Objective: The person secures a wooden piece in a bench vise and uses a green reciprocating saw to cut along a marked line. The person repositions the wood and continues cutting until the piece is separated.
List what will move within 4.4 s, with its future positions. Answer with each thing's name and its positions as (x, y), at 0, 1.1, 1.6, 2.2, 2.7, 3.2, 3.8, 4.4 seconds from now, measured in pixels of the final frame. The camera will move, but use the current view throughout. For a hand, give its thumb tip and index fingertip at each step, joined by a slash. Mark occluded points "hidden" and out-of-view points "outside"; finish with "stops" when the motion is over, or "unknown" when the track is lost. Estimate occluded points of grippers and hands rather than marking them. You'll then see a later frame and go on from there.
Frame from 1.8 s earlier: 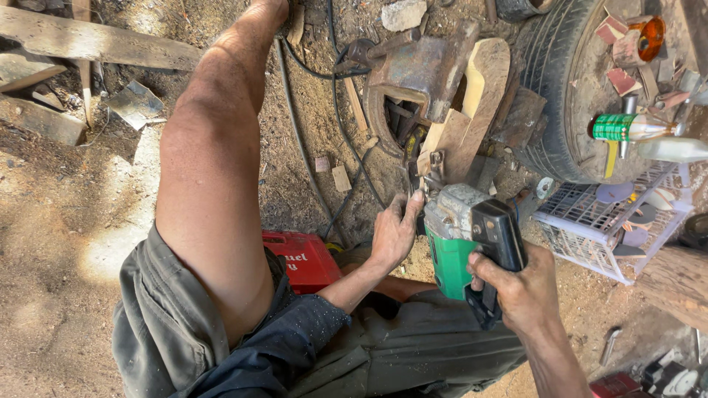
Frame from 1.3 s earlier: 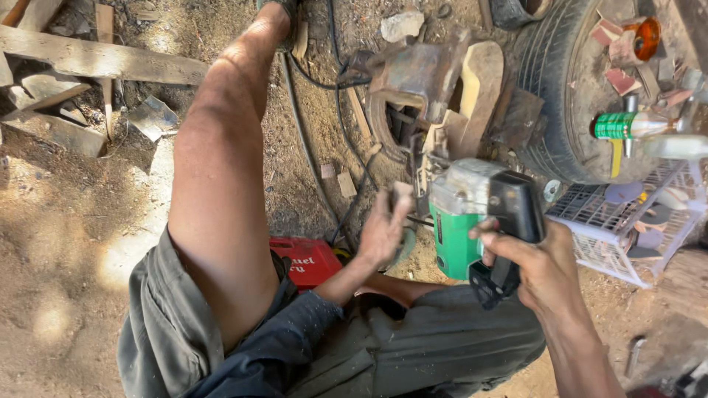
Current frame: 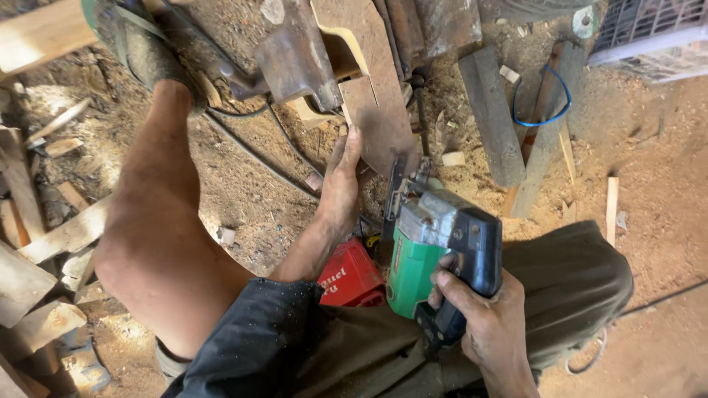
green jigsaw: (437, 254) (415, 240) (419, 230) (418, 225) (422, 227) (425, 232) (429, 238) (431, 231)
curved wooden piece: (371, 77) (358, 58) (360, 42) (359, 37) (362, 36) (364, 34) (354, 33) (357, 36)
left hand: (351, 134)/(351, 132) (394, 160)/(369, 133) (393, 156)/(370, 131) (391, 154)/(371, 132) (393, 152)/(371, 132) stops
right hand: (444, 280)/(445, 265) (431, 258)/(434, 249) (434, 254)/(438, 248) (433, 248)/(435, 243) (434, 251)/(440, 240) (433, 260)/(441, 248) (441, 274)/(451, 260) (441, 265)/(449, 254)

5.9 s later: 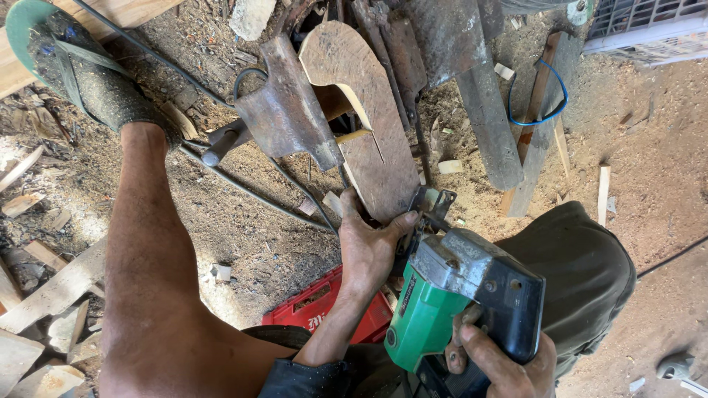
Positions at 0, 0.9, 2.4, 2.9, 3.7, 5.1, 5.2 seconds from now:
green jigsaw: (456, 287) (459, 283) (464, 275) (466, 275) (467, 273) (510, 217) (511, 209)
curved wooden piece: (371, 116) (369, 114) (371, 116) (371, 118) (370, 115) (371, 131) (368, 129)
left hand: (413, 213)/(377, 189) (413, 212)/(376, 190) (415, 210)/(374, 190) (416, 212)/(374, 191) (416, 210)/(374, 191) (430, 222)/(371, 188) (428, 220)/(371, 188)
right hand: (468, 332)/(471, 312) (475, 328)/(475, 313) (482, 323)/(483, 308) (482, 323)/(482, 308) (485, 320)/(481, 306) (564, 262)/(554, 241) (565, 254)/(556, 235)

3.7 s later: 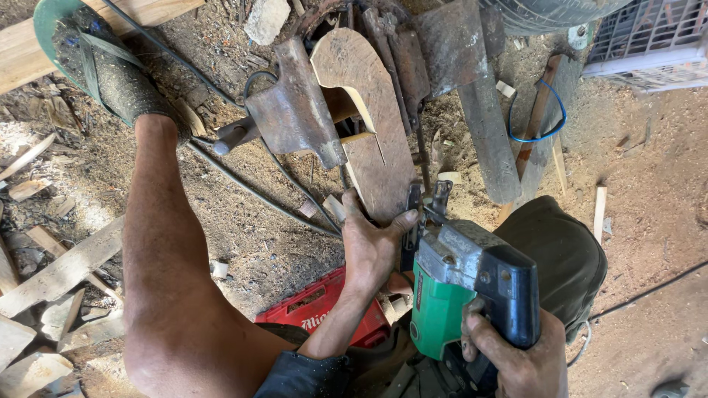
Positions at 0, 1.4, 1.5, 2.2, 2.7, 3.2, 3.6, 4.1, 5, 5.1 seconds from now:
green jigsaw: (460, 276) (504, 224) (505, 216) (496, 258) (491, 252) (489, 252) (488, 251) (487, 248) (488, 240) (488, 239)
curved wooden piece: (374, 119) (374, 134) (371, 132) (375, 140) (372, 139) (371, 139) (369, 135) stops
left hand: (414, 213)/(374, 193) (426, 226)/(371, 190) (425, 223)/(371, 191) (417, 224)/(364, 190) (411, 217)/(372, 204) (406, 215)/(370, 209) (404, 214)/(372, 212) (402, 213)/(374, 213) (412, 216)/(375, 212) (412, 216)/(375, 211)
right hand: (476, 323)/(473, 310) (554, 270)/(545, 249) (555, 262)/(547, 243) (526, 292)/(521, 271) (522, 283)/(524, 280) (518, 282)/(517, 276) (519, 282)/(519, 278) (517, 279)/(519, 276) (519, 274)/(525, 270) (519, 272)/(524, 268)

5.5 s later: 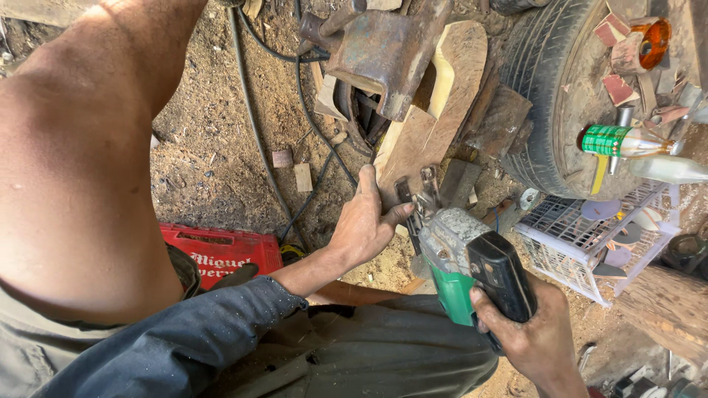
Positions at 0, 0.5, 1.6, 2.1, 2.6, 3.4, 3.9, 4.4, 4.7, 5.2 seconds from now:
green jigsaw: (465, 256) (469, 249) (466, 243) (465, 241) (463, 239) (455, 243) (453, 245) (450, 245) stops
left hand: (411, 206)/(379, 181) (410, 205)/(381, 182) (407, 201)/(381, 183) (406, 199)/(380, 184) (404, 197)/(379, 184) (394, 186)/(380, 182) (392, 178)/(378, 178) (398, 184)/(387, 175) (399, 180)/(386, 171) (398, 178)/(386, 175)
right hand: (477, 295)/(481, 296) (481, 292)/(486, 289) (480, 290)/(485, 276) (480, 288)/(483, 274) (478, 286)/(483, 274) (469, 284)/(475, 289) (462, 283)/(463, 284) (459, 281)/(458, 281) (457, 280)/(457, 280) (454, 280)/(453, 278)

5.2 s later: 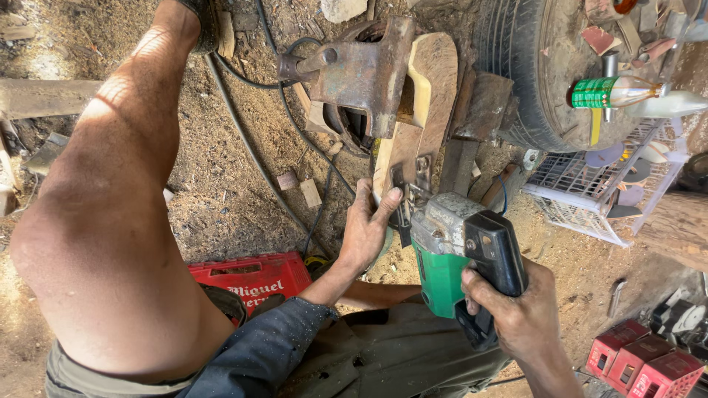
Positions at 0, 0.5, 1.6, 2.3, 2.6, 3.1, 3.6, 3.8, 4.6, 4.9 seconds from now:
left hand: (399, 192)/(388, 187) (397, 189)/(388, 190) (396, 193)/(388, 193) (395, 193)/(388, 192) (395, 193)/(389, 191) (395, 193)/(388, 196) (403, 203)/(372, 181) (401, 199)/(372, 181) (401, 192)/(390, 183) (400, 192)/(388, 184)
right hand: (468, 278)/(467, 275) (466, 276)/(464, 273) (462, 275)/(459, 268) (461, 273)/(459, 265) (462, 272)/(460, 264) (461, 268)/(458, 263) (459, 268)/(459, 262) (457, 269)/(458, 262) (456, 264)/(460, 257) (456, 262)/(459, 254)

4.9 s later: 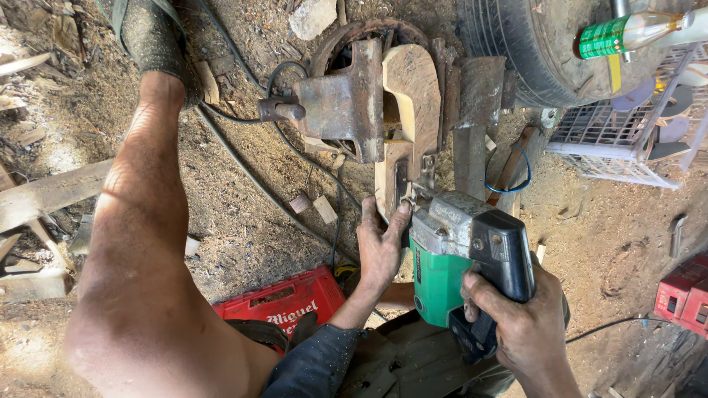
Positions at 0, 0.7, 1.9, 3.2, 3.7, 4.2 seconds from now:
green jigsaw: (459, 250) (457, 253) (459, 245) (457, 239) (482, 282) (586, 331)
curved wooden piece: (418, 126) (417, 129) (419, 128) (417, 126) (416, 132) (375, 133)
left hand: (404, 209)/(392, 200) (405, 210)/(389, 186) (403, 201)/(395, 191) (401, 199)/(393, 191) (388, 205)/(384, 192) (335, 224)/(323, 213)
right hand: (469, 283)/(471, 272) (471, 283)/(471, 273) (470, 279)/(469, 272) (470, 275)/(468, 266) (506, 325)/(503, 309) (632, 381)/(624, 359)

